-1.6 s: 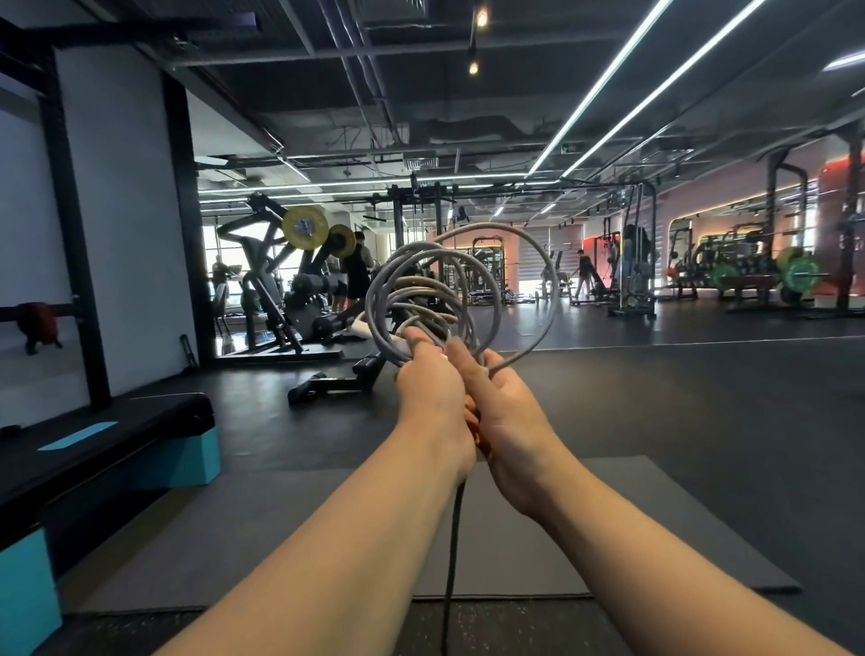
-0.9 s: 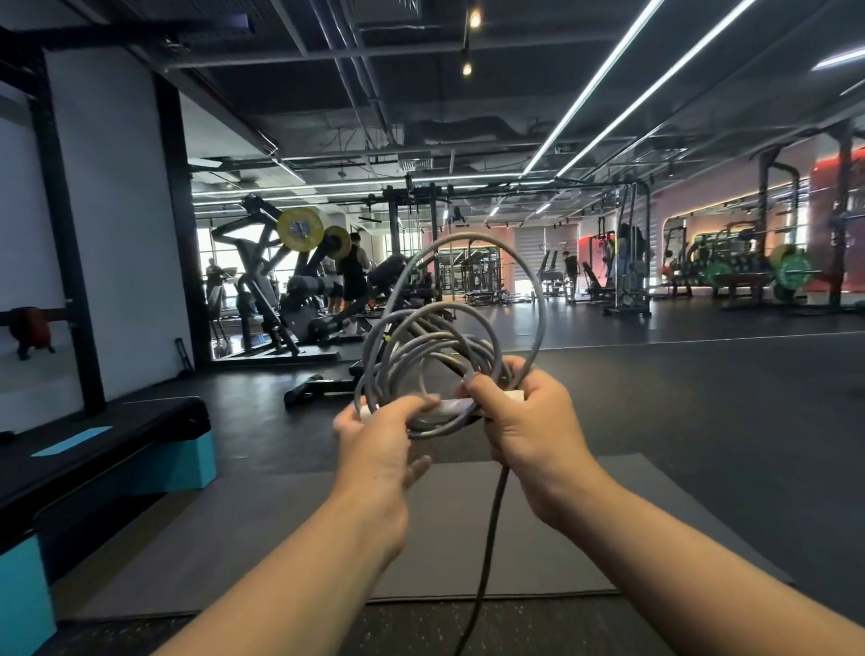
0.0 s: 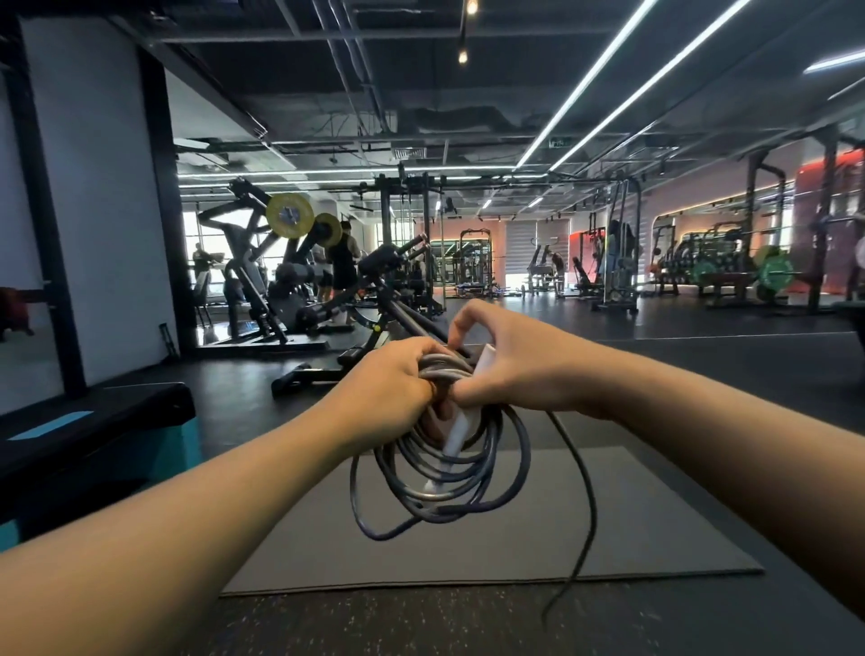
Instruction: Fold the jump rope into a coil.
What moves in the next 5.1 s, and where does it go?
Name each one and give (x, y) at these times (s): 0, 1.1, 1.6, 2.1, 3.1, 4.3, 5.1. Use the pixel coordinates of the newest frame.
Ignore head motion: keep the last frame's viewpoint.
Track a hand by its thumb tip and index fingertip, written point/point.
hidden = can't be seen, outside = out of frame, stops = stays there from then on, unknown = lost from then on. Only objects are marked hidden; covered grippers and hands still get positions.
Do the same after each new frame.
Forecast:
gray jump rope with white handle: (442, 446) (465, 484) (461, 491) (475, 490) (422, 401) (438, 343) (452, 437)
left hand: (433, 385)/(458, 367) (451, 428)/(463, 318) (447, 419)/(477, 359) (441, 440)/(463, 332) (358, 375)/(360, 371) (446, 392)/(455, 391) (450, 417)/(449, 403)
right hand: (451, 395)/(450, 349) (440, 422)/(455, 424) (442, 431)/(468, 440) (450, 423)/(462, 442) (514, 341)/(529, 374) (447, 342)/(446, 380) (443, 401)/(451, 397)

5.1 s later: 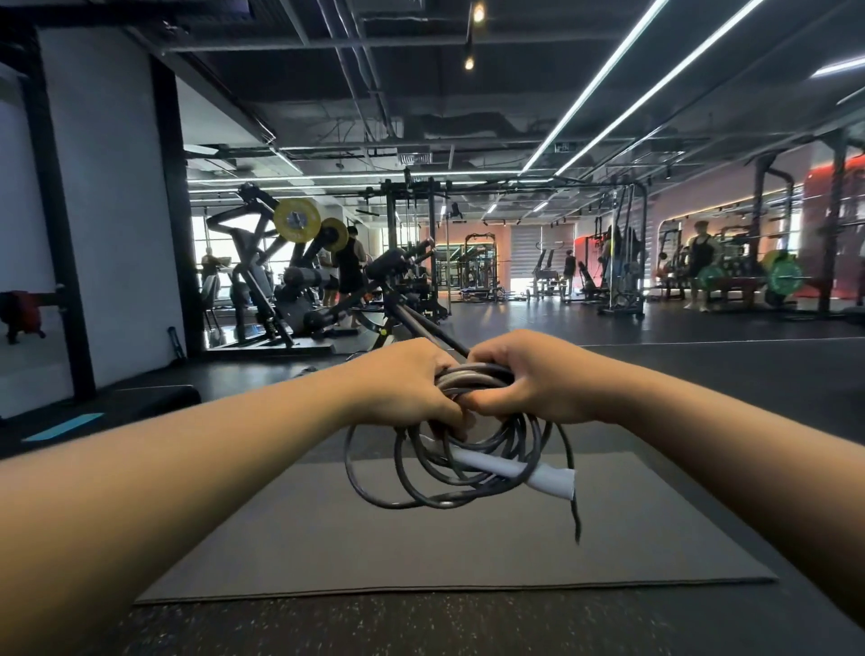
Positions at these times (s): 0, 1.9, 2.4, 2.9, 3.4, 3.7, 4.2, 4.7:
gray jump rope with white handle: (469, 441) (405, 353) (408, 355) (426, 376) (442, 432) (450, 466) (429, 415) (414, 393)
left hand: (468, 421)/(466, 407) (382, 371)/(401, 374) (399, 379)/(421, 382) (413, 374)/(338, 371) (452, 426)/(465, 396) (475, 441)/(483, 417) (432, 386)/(418, 402) (383, 381)/(392, 387)
right hand: (461, 406)/(468, 401) (442, 353)/(439, 372) (419, 354)/(434, 372) (450, 373)/(452, 378) (447, 414)/(446, 407) (463, 424)/(455, 414) (518, 368)/(511, 397) (419, 406)/(420, 402)

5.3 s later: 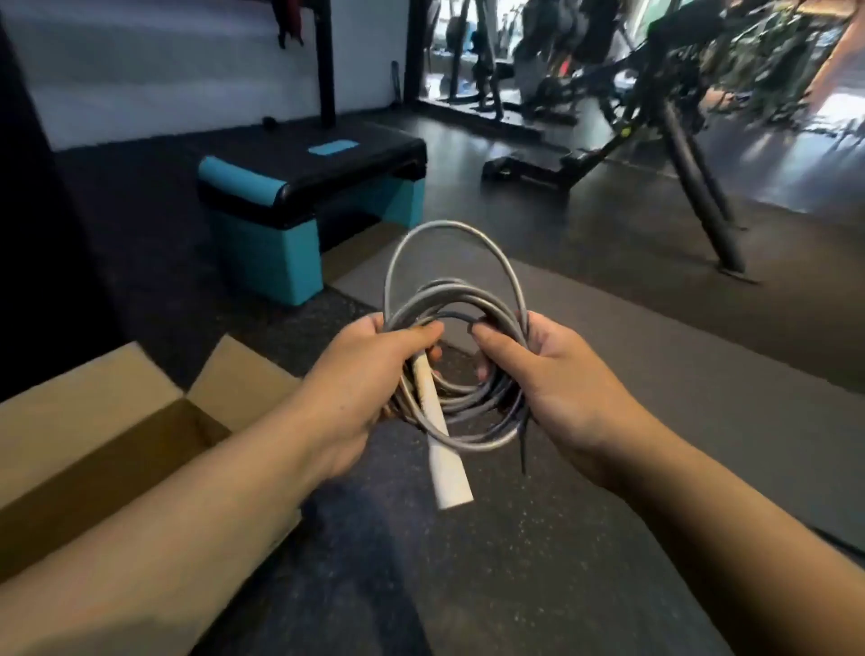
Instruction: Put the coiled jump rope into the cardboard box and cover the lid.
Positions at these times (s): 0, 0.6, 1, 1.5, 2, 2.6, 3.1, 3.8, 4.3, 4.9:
gray jump rope with white handle: (454, 354) outside outside (144, 523) (143, 542) outside outside outside hidden hidden
brown cardboard box: (128, 467) (128, 467) (128, 467) (128, 467) (128, 467) (128, 467) (75, 482) (133, 512) (86, 483) (109, 496)
left hand: (429, 328)/(427, 330) outside outside (132, 550)/(123, 553) (137, 566)/(104, 575) outside outside (84, 545)/(48, 518) (121, 579)/(110, 464) (83, 521)/(48, 474)
right hand: (465, 329)/(467, 350) outside (55, 447)/(58, 440) (162, 524)/(173, 520) (166, 541)/(187, 495) (95, 429)/(115, 422) (147, 409)/(184, 382) (180, 478)/(144, 463) (60, 419)/(31, 384) (112, 460)/(128, 463)

